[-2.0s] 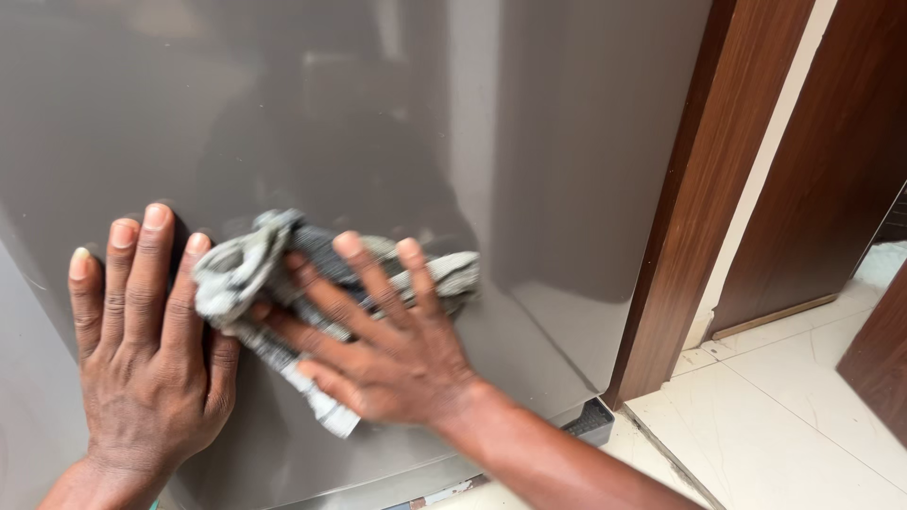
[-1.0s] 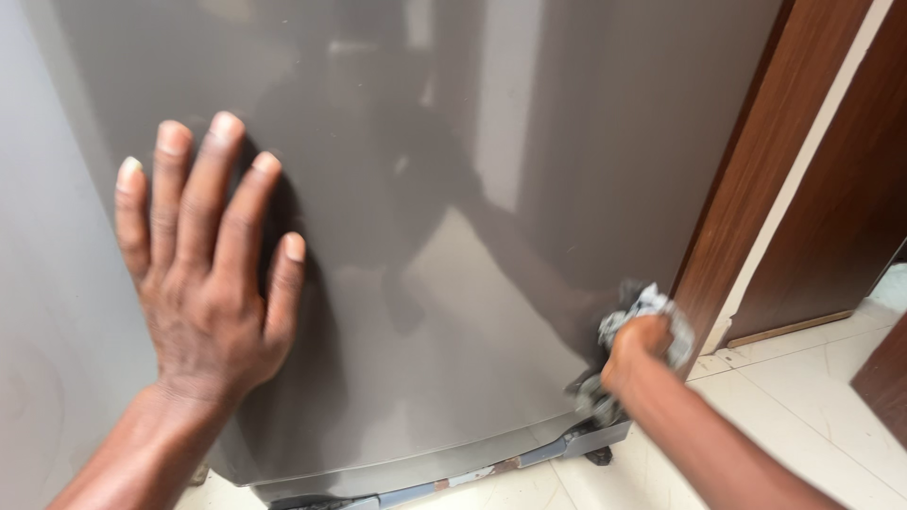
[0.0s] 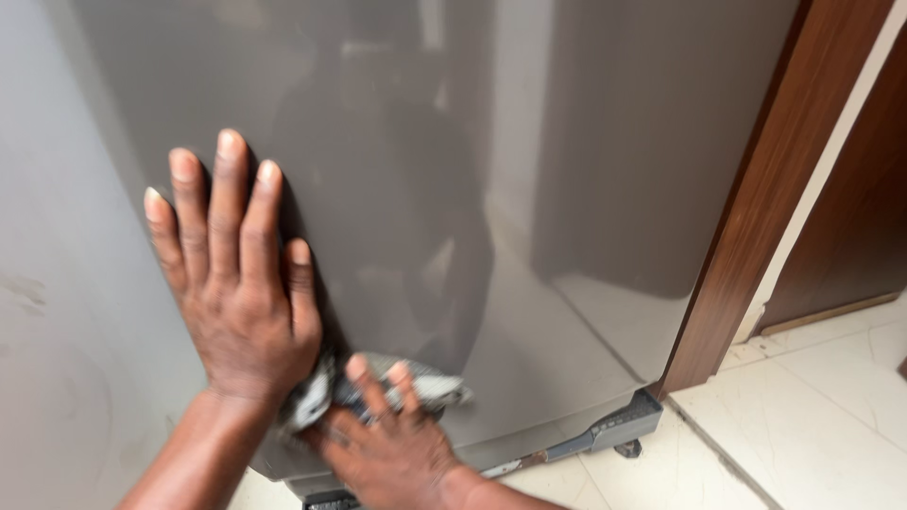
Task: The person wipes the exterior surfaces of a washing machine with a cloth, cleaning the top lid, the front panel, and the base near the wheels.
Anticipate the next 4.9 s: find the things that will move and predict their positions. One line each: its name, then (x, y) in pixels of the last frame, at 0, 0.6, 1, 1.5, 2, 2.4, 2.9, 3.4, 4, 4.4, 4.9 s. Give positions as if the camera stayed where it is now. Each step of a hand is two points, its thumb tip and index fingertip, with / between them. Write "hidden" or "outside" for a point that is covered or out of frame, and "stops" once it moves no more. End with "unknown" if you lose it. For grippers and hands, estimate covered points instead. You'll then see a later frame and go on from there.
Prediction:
grey striped cloth: (371, 388) (572, 319) (667, 333) (491, 319) (507, 190) (712, 158) (451, 94) (329, 214) (728, 145) (445, 126) (273, 425)
left hand: (296, 235)/(270, 166) (346, 299)/(344, 232) (341, 304)/(335, 242) (339, 299)/(336, 237) (252, 233)/(210, 162) (257, 229)/(141, 166) (179, 187)/(146, 152) (202, 152)/(130, 76) (228, 179)/(131, 80) (101, 121)/(140, 106) (134, 127)/(120, 73)
right hand: (326, 468)/(297, 431) (553, 381)/(533, 336) (657, 337)/(694, 316) (439, 369)/(469, 320) (467, 265)/(467, 197) (709, 145)/(762, 121) (380, 137)/(403, 43) (306, 291)/(270, 243) (700, 139)/(752, 120) (385, 191)/(404, 109) (300, 499)/(246, 464)

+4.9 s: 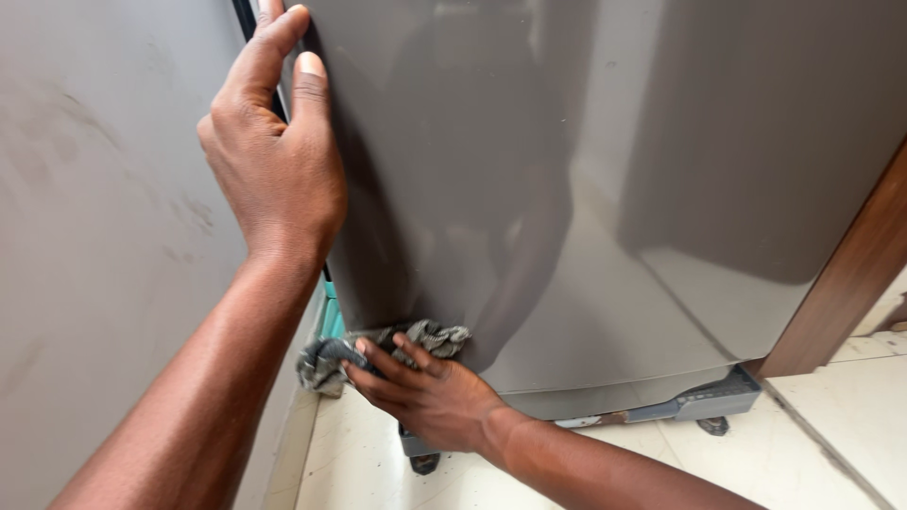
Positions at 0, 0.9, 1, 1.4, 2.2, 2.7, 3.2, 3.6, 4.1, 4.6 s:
grey striped cloth: (376, 351) (555, 408) (594, 406) (727, 393) (491, 437) (432, 119) (848, 22) (622, 35) (512, 61) outside
left hand: (305, 61)/(295, 10) (427, 178)/(381, 93) (432, 175)/(383, 100) (426, 175)/(376, 95) (413, 194)/(337, 113) (379, 176)/(336, 121) (351, 162)/(283, 95) (354, 146)/(285, 86) (370, 142)/(305, 66) (368, 140)/(332, 64)
right hand: (397, 417)/(354, 381) (565, 426)/(537, 414) (612, 431)/(586, 417) (724, 410)/(758, 367) (486, 465)/(487, 410) (430, 251)/(396, 186) (765, 75)/outside (536, 54)/outside (476, 150)/(463, 83) (901, 14)/outside

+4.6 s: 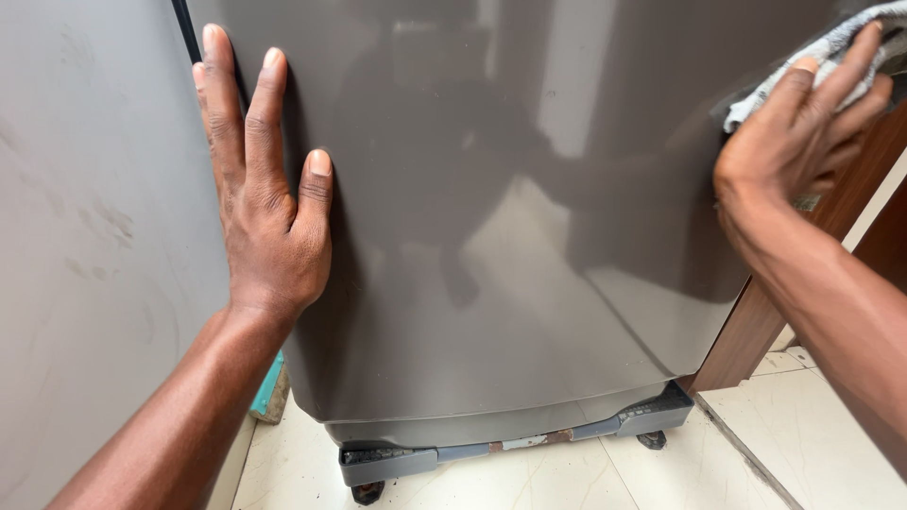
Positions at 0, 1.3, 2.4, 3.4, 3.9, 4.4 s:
grey striped cloth: (822, 68) (618, 215) (613, 272) (776, 260) (606, 228) (328, 176)
left hand: (313, 154)/(274, 73) (360, 202)/(304, 115) (358, 208)/(300, 119) (317, 162)/(261, 111) unknown
right hand: (802, 69)/(877, 35) (572, 299)/(577, 240) (578, 349)/(567, 304) (737, 265)/(771, 252) unknown

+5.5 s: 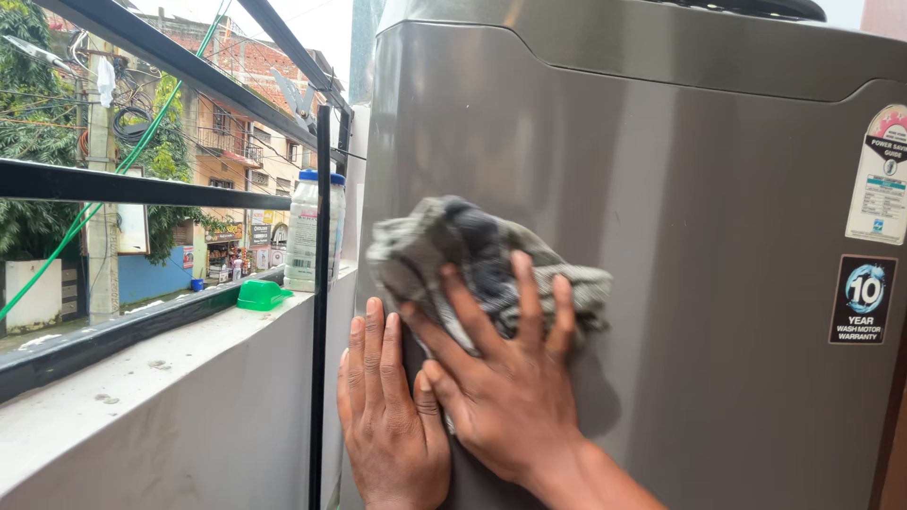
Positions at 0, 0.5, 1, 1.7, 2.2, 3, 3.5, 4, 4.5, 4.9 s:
grey striped cloth: (475, 269) (735, 229) (884, 221) (500, 57) (800, 99) (747, 79) (461, 93) (673, 110) (884, 127) (732, 85)
left hand: (421, 370)/(388, 316) (423, 371)/(384, 315) (445, 201)/(415, 133) (432, 205)/(413, 142) (438, 187)/(414, 116) (432, 29)/(407, 21) (410, 40)/(400, 49) (392, 73)/(385, 87) (405, 28)/(393, 5) (411, 14)/outside
right hand: (442, 364)/(424, 306) (657, 304)/(671, 240) (793, 231)/(857, 190) (454, 153)/(427, 87) (797, 93)/(796, 101) (713, 73)/(733, 89) (435, 54)/(457, 64) (595, 147)/(606, 123) (857, 132)/(897, 107) (636, 94)/(672, 25)

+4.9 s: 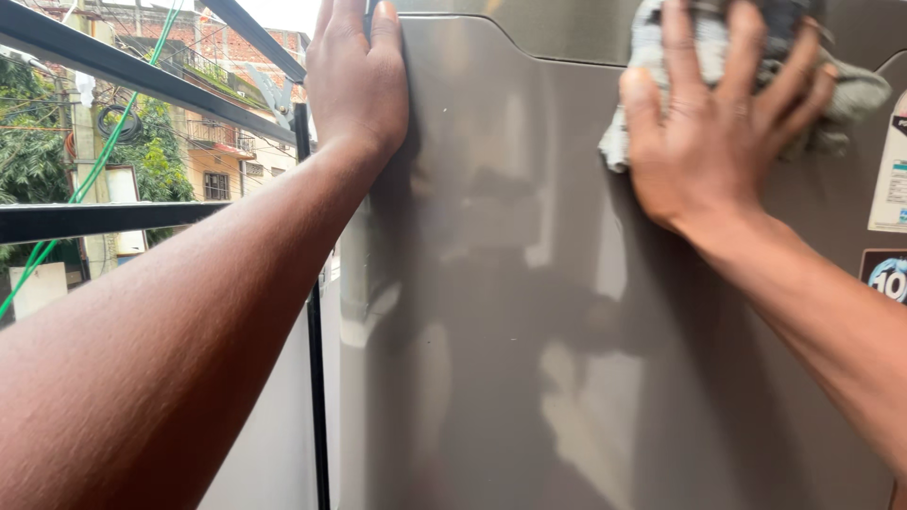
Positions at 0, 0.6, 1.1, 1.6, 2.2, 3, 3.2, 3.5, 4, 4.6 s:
grey striped cloth: (744, 71) (403, 194) (697, 82) outside (435, 143) outside outside (628, 175) (364, 266) (794, 273)
left hand: (381, 6)/outside (388, 23)/outside (386, 38)/outside (392, 278)/(342, 217) (372, 287)/(313, 274) (370, 287)/(343, 274) (372, 289)/(349, 274) (372, 292)/(348, 278) (369, 369)/(321, 329) (408, 381)/(354, 322)
right hand: (636, 85)/(674, 4) (338, 305)/(330, 254) (632, 204)/(625, 125) (816, 121)/(884, 73) (390, 239)/(359, 180) (834, 213)/(892, 146) (874, 212)/outside (536, 215)/(548, 139) (366, 377)/(346, 333) (692, 342)/(722, 268)

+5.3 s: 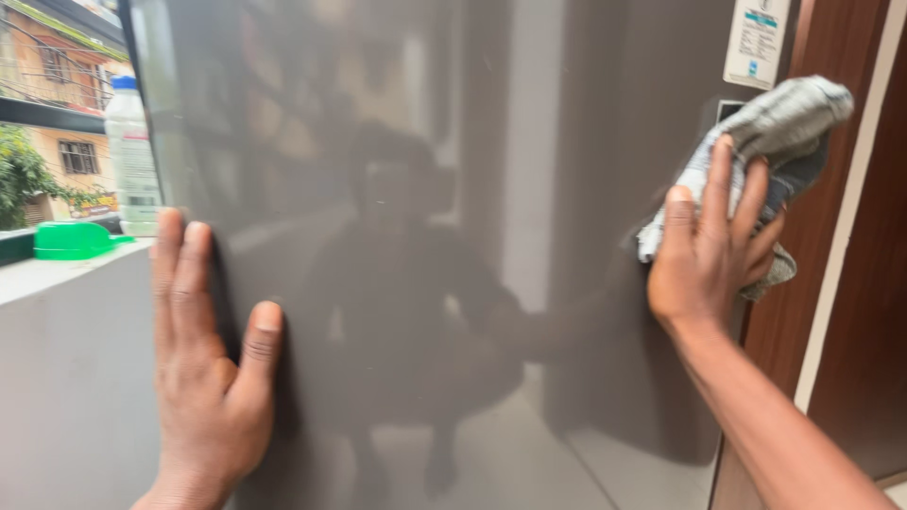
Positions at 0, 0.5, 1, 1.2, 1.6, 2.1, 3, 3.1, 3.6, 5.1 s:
grey striped cloth: (758, 170) (235, 214) (663, 186) (765, 231) (723, 208) (250, 271) (749, 273) (718, 262) (301, 306) (346, 286)
left hand: (269, 304)/(195, 224) (89, 311)/(85, 239) (258, 335)/(179, 245) (272, 351)/(209, 259) (283, 349)/(194, 238) (90, 280)/(159, 240) (246, 372)/(180, 277) (232, 370)/(181, 279) (180, 370)/(190, 303) (264, 394)/(189, 329)
right hand: (669, 197)/(715, 146) (239, 356)/(188, 293) (585, 258)/(632, 199) (711, 246)/(765, 217) (639, 228)/(697, 187) (241, 411)/(202, 352) (679, 294)/(739, 251) (637, 289)/(695, 240) (261, 435)/(233, 374) (339, 408)/(301, 326)

